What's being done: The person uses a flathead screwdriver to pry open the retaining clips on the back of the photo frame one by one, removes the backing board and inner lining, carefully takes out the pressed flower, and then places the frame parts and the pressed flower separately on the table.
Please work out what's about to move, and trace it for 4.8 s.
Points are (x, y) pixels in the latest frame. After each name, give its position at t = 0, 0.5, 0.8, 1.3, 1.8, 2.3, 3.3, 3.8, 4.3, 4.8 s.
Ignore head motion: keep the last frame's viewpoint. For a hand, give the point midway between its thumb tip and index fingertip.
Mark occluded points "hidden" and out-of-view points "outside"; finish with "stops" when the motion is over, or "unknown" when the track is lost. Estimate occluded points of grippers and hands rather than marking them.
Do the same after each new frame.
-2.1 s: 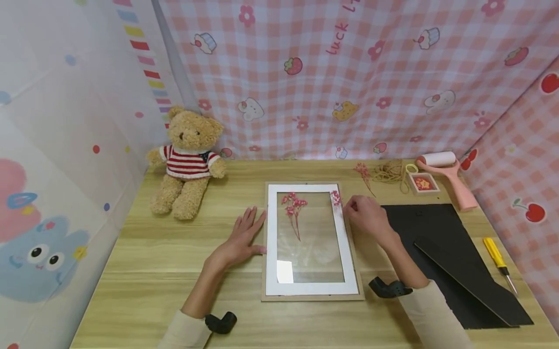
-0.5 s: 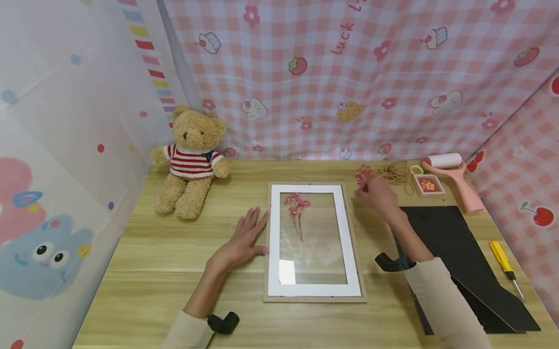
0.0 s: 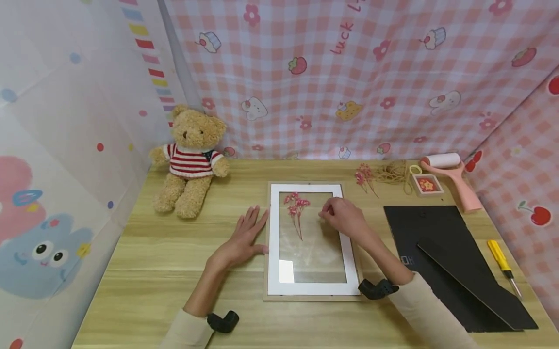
branched pink pressed flower sprig: (297, 208) (297, 208) (297, 207) (292, 206) (307, 192) (346, 171) stops
right hand: (319, 212) (299, 228) (298, 229) (300, 229) (317, 216) (347, 193) (353, 190) (343, 205) (341, 221) (336, 223)

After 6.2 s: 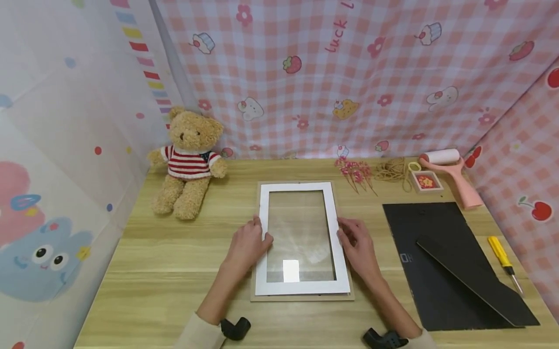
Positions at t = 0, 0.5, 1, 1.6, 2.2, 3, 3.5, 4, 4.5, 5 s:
white mat board: (300, 235) (302, 232) (317, 230) (367, 235) (395, 244) (396, 250) stops
left hand: (260, 222) (263, 222) (274, 227) (317, 233) (341, 243) (343, 249) (325, 240) (260, 219) stops
right hand: (333, 223) (335, 223) (352, 225) (401, 229) (430, 237) (430, 243) (425, 237) (344, 227) (332, 228) (334, 230)

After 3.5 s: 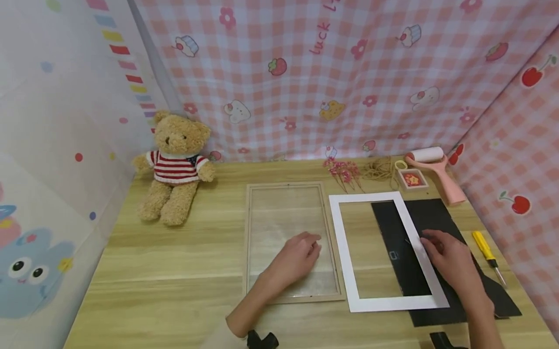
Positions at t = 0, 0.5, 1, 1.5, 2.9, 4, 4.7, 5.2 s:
left hand: (316, 241) (250, 222) (247, 229) (248, 225) (247, 224) (249, 225) (249, 225) (248, 220)
right hand: (412, 234) (334, 227) (322, 228) (324, 231) (325, 232) (326, 233) (324, 230) (325, 223)

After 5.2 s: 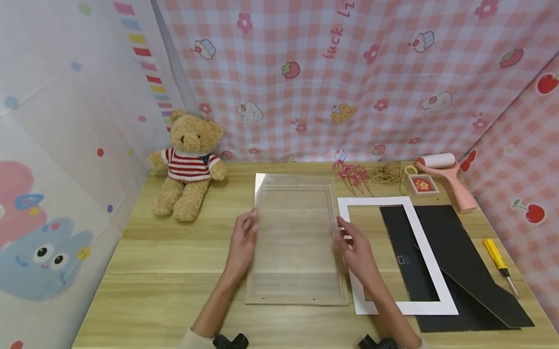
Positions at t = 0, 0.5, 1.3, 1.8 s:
clear plastic pane: (295, 233) (280, 232) (192, 268) (172, 277)
left hand: (257, 219) (236, 209) (154, 252) (137, 260)
right hand: (333, 225) (322, 218) (240, 259) (217, 267)

